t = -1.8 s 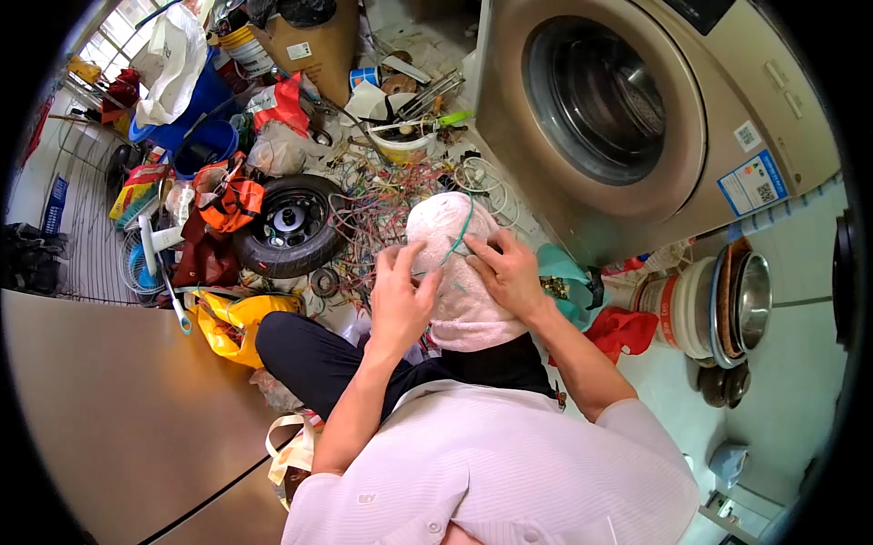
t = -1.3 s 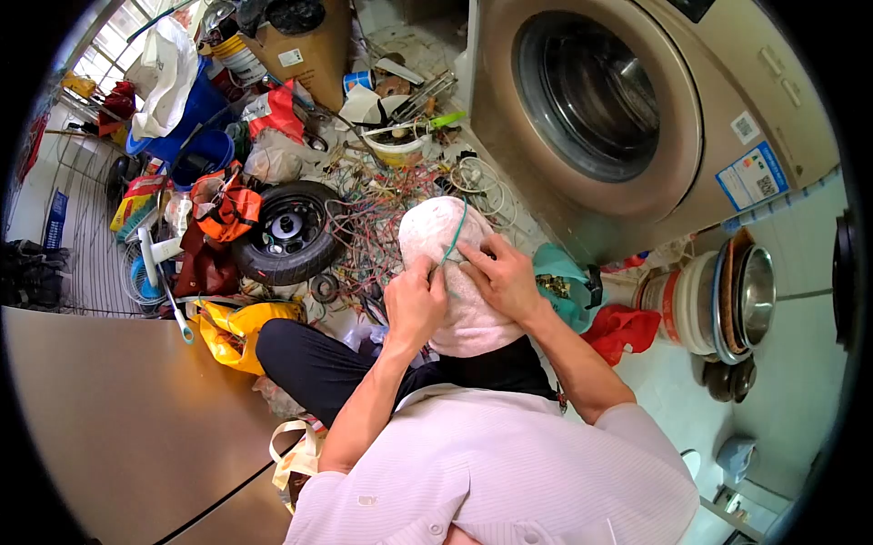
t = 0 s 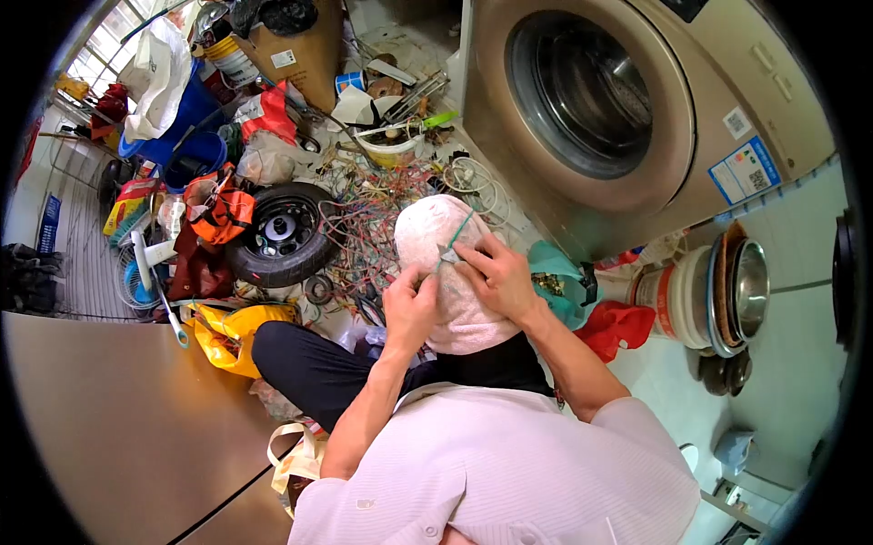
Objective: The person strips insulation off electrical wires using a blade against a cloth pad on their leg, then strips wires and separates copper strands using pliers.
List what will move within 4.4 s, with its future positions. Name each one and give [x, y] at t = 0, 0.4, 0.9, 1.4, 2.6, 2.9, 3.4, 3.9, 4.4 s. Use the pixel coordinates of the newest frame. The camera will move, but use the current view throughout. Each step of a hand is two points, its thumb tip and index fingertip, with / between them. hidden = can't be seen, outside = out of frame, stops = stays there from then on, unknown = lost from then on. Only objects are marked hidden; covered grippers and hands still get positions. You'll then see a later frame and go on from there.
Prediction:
metal utility knife: [454, 256] [452, 260] [456, 262] [456, 256] [483, 242] [461, 256] [457, 260] [460, 261] [500, 250]
long green insulated wire: [450, 245] [445, 254] [442, 254] [441, 262] [428, 287] [436, 288] [435, 294] [418, 332] [378, 326]
left hand: [434, 276]/[431, 280] [429, 286]/[429, 293] [424, 282]/[421, 288] [423, 311]/[419, 318] [409, 344]/[409, 351] [420, 348]/[418, 356] [415, 354]/[416, 361] [390, 392]/[391, 400] [363, 369]/[368, 378]
right hand: [463, 268]/[459, 248] [462, 273]/[457, 253] [466, 274]/[459, 253] [463, 267]/[460, 248] [492, 257]/[490, 235] [474, 268]/[469, 245] [469, 273]/[462, 252] [469, 275]/[464, 254] [477, 270]/[472, 267]

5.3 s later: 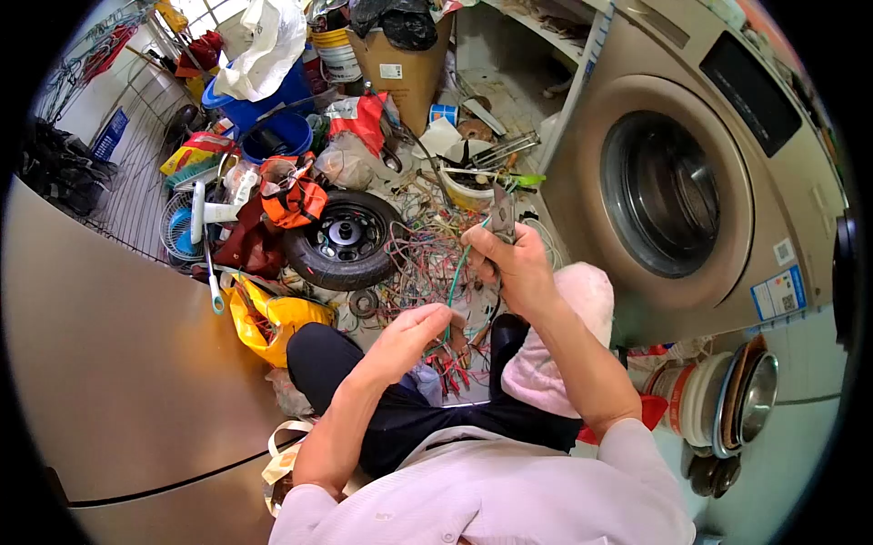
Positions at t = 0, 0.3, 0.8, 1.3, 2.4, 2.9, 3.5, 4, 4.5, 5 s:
metal utility knife: [502, 218] [499, 190] [507, 202] [504, 193] [512, 190] [494, 201] [479, 212] [477, 204] [481, 203] [485, 202]
long green insulated wire: [456, 279] [466, 245] [470, 222] [467, 212] [471, 207] [464, 212] [449, 225] [444, 206] [458, 216] [455, 214]
left hand: [443, 308]/[463, 325] [468, 280]/[465, 292] [470, 223]/[476, 229] [460, 216]/[462, 217] [463, 213]/[464, 214] [458, 215]/[460, 215] [437, 210]/[442, 212] [445, 221]/[446, 219] [451, 226]/[453, 223] [425, 209]/[431, 213]
right hand: [472, 231]/[469, 243] [475, 201]/[481, 219] [481, 212]/[482, 222] [480, 198]/[484, 214] [487, 194]/[480, 199] [470, 210]/[466, 213] [459, 229]/[461, 233] [458, 213]/[455, 217] [469, 215]/[469, 225] [471, 202]/[468, 209]

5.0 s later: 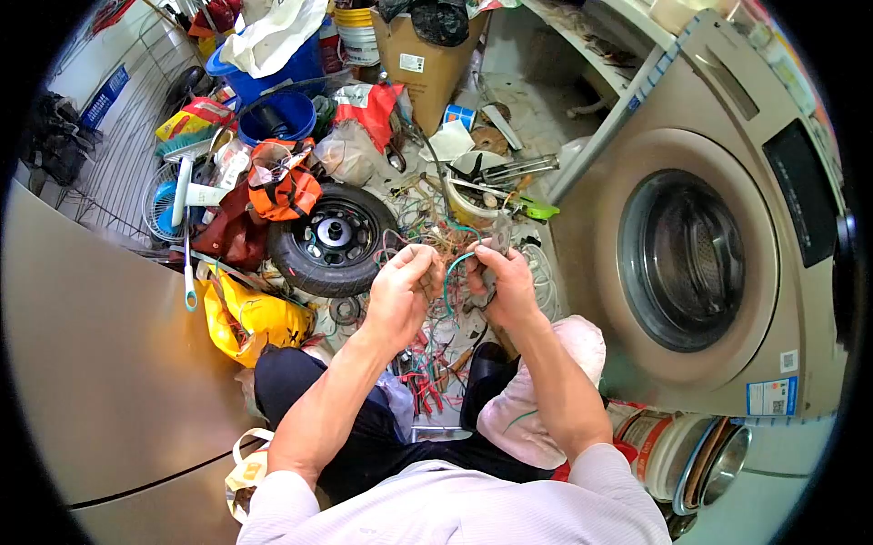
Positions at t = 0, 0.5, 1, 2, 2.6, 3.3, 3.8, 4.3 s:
metal utility knife: [496, 248] [484, 253] [489, 255] [497, 252] [504, 239] [578, 229] [577, 228] [592, 228]
long green insulated wire: [460, 259] [448, 249] [455, 271] [462, 269] [468, 272] [535, 292] [514, 307] [499, 292]
bunch of copper strands: hidden hidden hidden hidden hidden [367, 371] [240, 349] [341, 353]
left hand: [426, 250]/[433, 256] [457, 278]/[451, 263] [425, 252]/[433, 261] [397, 245]/[414, 265] [439, 267]/[454, 284] [304, 350]/[325, 366] [207, 336]/[225, 353] [323, 372]/[310, 375]
right hand: [480, 246]/[475, 252] [464, 257]/[457, 269] [469, 258]/[462, 270] [479, 248]/[467, 253] [480, 241]/[478, 244] [557, 220]/[553, 221] [556, 219]/[551, 219] [569, 219]/[564, 218]

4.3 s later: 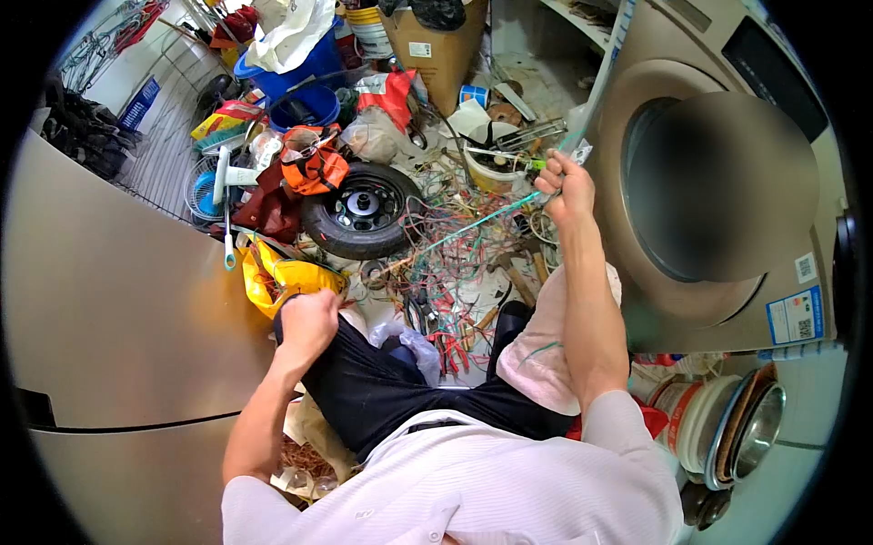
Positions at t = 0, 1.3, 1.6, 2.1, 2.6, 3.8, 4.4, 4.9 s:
metal utility knife: [578, 157] [547, 159] [548, 157] [511, 183] [464, 222] [501, 186] [498, 184] [479, 203]
long green insulated wire: [494, 215] [482, 227] [489, 226] [442, 251] [436, 235] [471, 198] stops
bunch of copper strands: [357, 283] [409, 273] [424, 278] [411, 269] [412, 268] [424, 250] [435, 229] [427, 225]
left hand: [340, 299]/[330, 305] [413, 270]/[413, 260] [428, 284]/[430, 282] [420, 272]/[421, 270] [421, 272]/[422, 267] [412, 225]/[435, 215] [443, 225]/[444, 219] [429, 216]/[438, 208]
right hand: [556, 151]/[550, 151] [528, 154]/[524, 158] [531, 149]/[527, 153] [494, 194]/[498, 208] [446, 219]/[435, 239] [483, 176]/[481, 186] [473, 185]/[472, 194] [457, 202]/[456, 211]

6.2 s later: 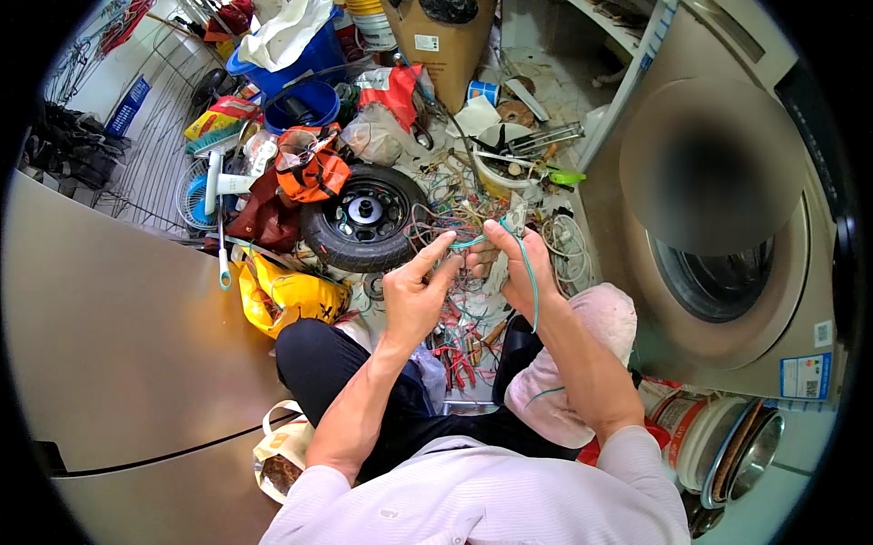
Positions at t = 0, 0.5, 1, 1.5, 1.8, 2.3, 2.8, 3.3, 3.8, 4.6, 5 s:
metal utility knife: [510, 229] [530, 232] [546, 216] [557, 195] [567, 195] [595, 183] [545, 217] [496, 198] [247, 186] [423, 157] [465, 220]
long green insulated wire: [496, 229] [504, 225] [530, 212] [527, 238] [532, 239] [580, 200] [537, 206] [513, 205] [345, 104] [255, 275] [255, 275]
bunch of copper strands: [443, 266] [413, 288] [456, 301] [487, 338] [462, 408] [398, 441] [391, 336] [422, 280] hidden hidden [409, 254]
left hand: [457, 265]/[448, 234] [384, 236]/[396, 259] [455, 284]/[461, 285] [493, 337]/[481, 357] [467, 374]/[447, 394] [386, 413]/[372, 434] [386, 305]/[372, 336] [427, 262]/[422, 283] [465, 305]/[472, 309] [464, 276]/[469, 289] [396, 237]/[384, 270]
right hand: [490, 223]/[486, 230] [523, 206]/[515, 213] [545, 186]/[535, 192] [536, 189]/[538, 198] [546, 181]/[548, 190] [576, 169]/[575, 179] [532, 192]/[527, 200] [479, 215]/[480, 215] [238, 208]/[251, 197] [403, 167]/[409, 176] [448, 233]/[443, 232]

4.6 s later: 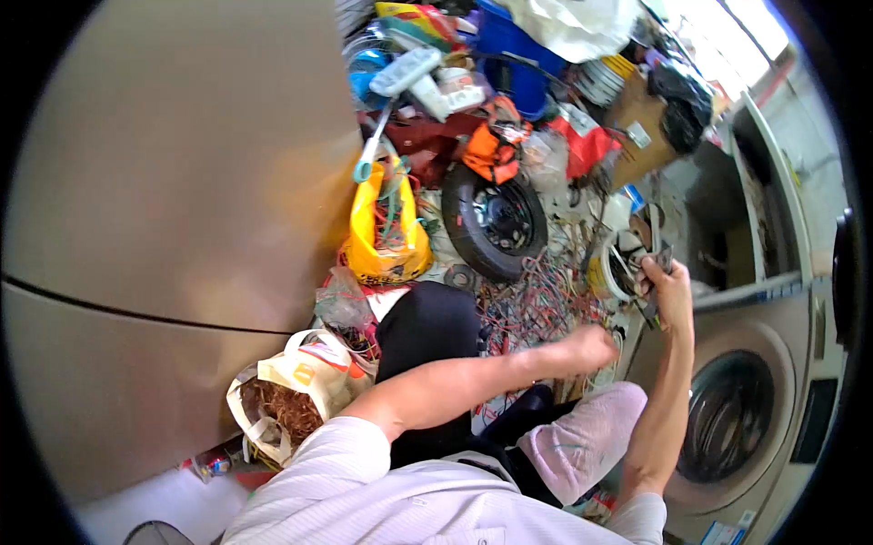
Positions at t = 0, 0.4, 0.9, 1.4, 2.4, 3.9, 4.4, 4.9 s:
metal utility knife: [662, 266] [622, 310] [626, 317] [618, 324] [641, 329] [645, 339] [616, 355] [648, 333]
bunch of copper strands: hidden [597, 313] [601, 326] [614, 335] [591, 356] [579, 343] [583, 349] [589, 367]
short green insulated wire: hidden hidden hidden hidden hidden hidden [587, 290] [599, 316]
left hand: [614, 354]/[602, 362] [631, 308]/[609, 323] [641, 306]/[619, 326] [627, 304]/[604, 323] [599, 365]/[584, 371] [588, 321]/[603, 339] [605, 327]/[610, 321] [610, 354]/[606, 364]
right hand: [644, 257]/[640, 265] [608, 311]/[601, 305] [614, 321]/[610, 300] [600, 336]/[596, 329] [637, 323]/[623, 326] [622, 339]/[619, 331] [602, 349]/[608, 337] [638, 326]/[627, 328]

